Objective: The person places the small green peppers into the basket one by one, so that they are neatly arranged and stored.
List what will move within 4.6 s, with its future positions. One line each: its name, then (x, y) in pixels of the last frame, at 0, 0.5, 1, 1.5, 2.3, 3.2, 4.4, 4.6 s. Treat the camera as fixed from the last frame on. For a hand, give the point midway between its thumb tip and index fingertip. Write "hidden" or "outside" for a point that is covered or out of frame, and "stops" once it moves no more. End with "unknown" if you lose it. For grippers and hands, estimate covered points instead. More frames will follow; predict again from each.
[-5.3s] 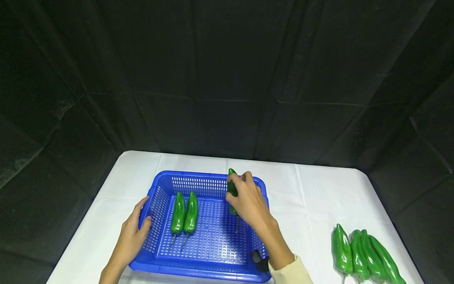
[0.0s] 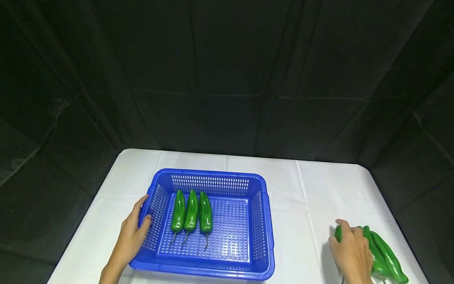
small green pepper: (340, 242) (340, 249) (342, 251) (342, 249) (335, 238) (316, 216) (279, 194) (273, 193)
right hand: (338, 225) (338, 232) (340, 231) (340, 229) (333, 216) (316, 198) (281, 180) (274, 180)

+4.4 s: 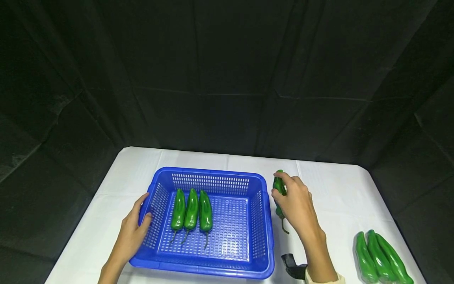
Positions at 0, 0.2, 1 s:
small green pepper: (279, 194) (273, 193) (243, 193)
right hand: (281, 180) (275, 179) (245, 179)

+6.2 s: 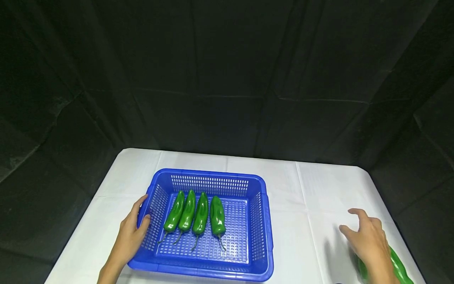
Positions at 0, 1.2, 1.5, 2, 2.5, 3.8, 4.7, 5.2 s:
small green pepper: (362, 267) (362, 256) (360, 257) (360, 257) (362, 258) (343, 234) (310, 211) (291, 202)
right hand: (349, 214) (363, 245) (361, 246) (361, 245) (365, 245) (345, 215) (312, 195) (293, 188)

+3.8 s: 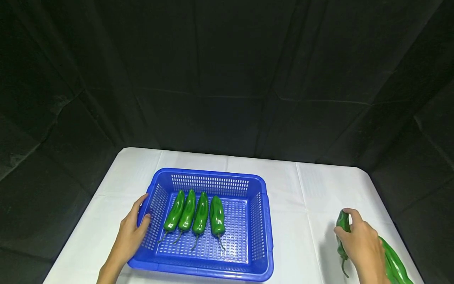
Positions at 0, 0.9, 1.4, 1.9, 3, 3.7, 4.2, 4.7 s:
small green pepper: (343, 234) (310, 211) (291, 202) (274, 195) (241, 200) (231, 209) (228, 216) (229, 218)
right hand: (345, 215) (312, 195) (294, 188) (276, 181) (244, 185) (235, 194) (234, 203) (235, 200)

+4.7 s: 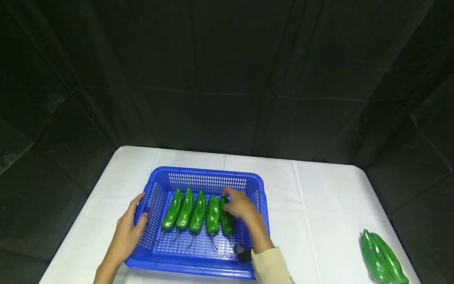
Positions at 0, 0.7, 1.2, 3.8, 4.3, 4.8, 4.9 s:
right hand: (233, 199) (241, 183) (289, 185) unknown

